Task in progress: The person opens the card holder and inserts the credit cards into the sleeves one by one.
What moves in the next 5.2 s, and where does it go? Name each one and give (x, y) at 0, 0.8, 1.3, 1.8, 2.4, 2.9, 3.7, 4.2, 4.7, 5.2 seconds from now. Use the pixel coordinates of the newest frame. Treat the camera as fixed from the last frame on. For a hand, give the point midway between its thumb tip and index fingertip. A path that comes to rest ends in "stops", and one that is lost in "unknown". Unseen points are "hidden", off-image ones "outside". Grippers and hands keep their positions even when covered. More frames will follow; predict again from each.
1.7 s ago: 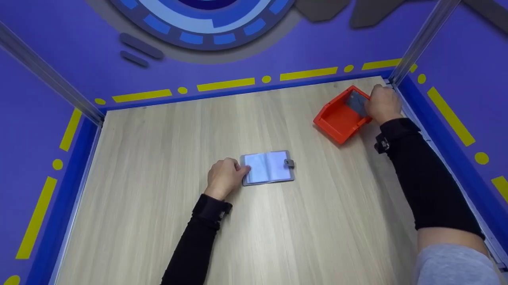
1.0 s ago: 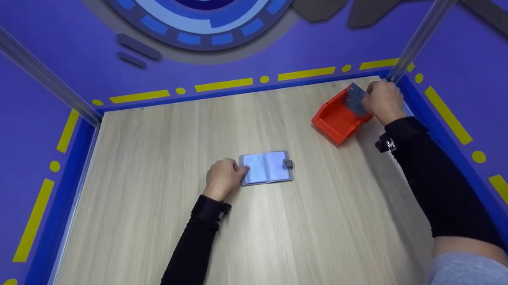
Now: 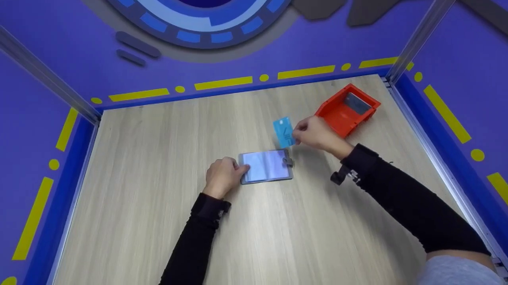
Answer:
teal credit card: (284, 132) (274, 160) (270, 162) (266, 163) (261, 165) (257, 165) stops
right hand: (297, 138) (288, 164) (284, 166) (280, 169) (273, 171) (272, 171) (279, 153) (285, 157) stops

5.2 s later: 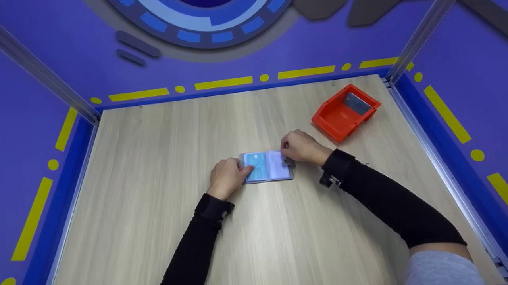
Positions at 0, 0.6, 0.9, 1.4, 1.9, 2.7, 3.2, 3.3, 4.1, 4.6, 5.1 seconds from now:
right hand: (286, 156) (282, 153) (275, 152) (261, 153) (259, 154) (294, 122) (330, 104) (337, 105) (366, 100) stops

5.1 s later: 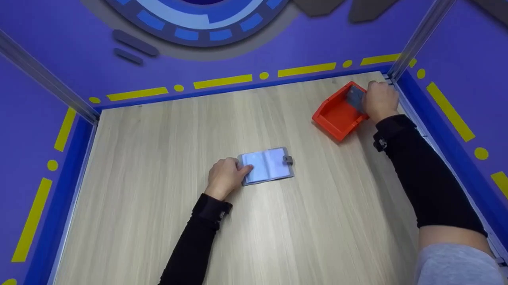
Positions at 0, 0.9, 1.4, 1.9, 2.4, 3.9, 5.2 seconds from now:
teal credit card: (356, 98) (354, 88) (318, 100) (281, 138) (276, 158) (269, 163) (262, 164)
right hand: (371, 96) (365, 96) (330, 103) (294, 139) (288, 157) (282, 165) (275, 168)

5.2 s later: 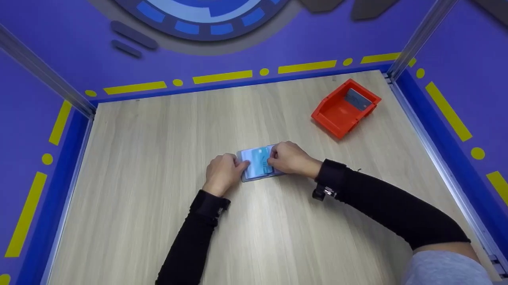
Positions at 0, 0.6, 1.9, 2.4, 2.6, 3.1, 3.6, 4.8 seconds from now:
right hand: (275, 165) (271, 165) (283, 154) (291, 156) (296, 154) (304, 148) (296, 144) (258, 151)

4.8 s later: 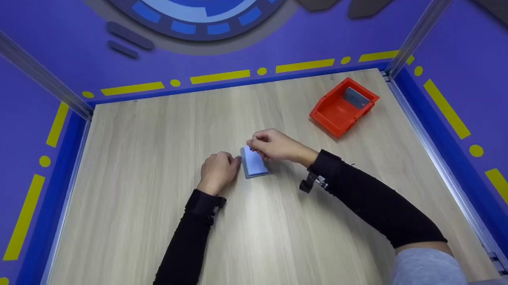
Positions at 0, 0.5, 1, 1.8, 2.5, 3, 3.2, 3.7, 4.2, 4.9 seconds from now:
grey card holder: (255, 162) (253, 161) (251, 157) (254, 159) (256, 160) (256, 160) (256, 160) (270, 141) (271, 125) (257, 149)
right hand: (256, 151) (254, 160) (251, 169) (261, 164) (267, 154) (264, 155) (264, 154) (277, 134) (274, 129) (258, 160)

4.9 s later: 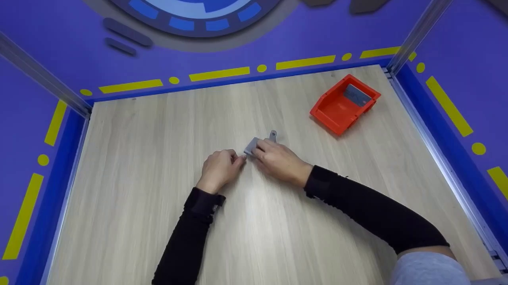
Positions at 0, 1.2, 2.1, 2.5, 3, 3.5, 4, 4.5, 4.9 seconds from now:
left hand: (244, 164) (250, 164) (251, 158) (249, 157) (250, 166) stops
right hand: (258, 158) (281, 152) (279, 161) (273, 167) (282, 156) (280, 154) (275, 156) (268, 159) (266, 159)

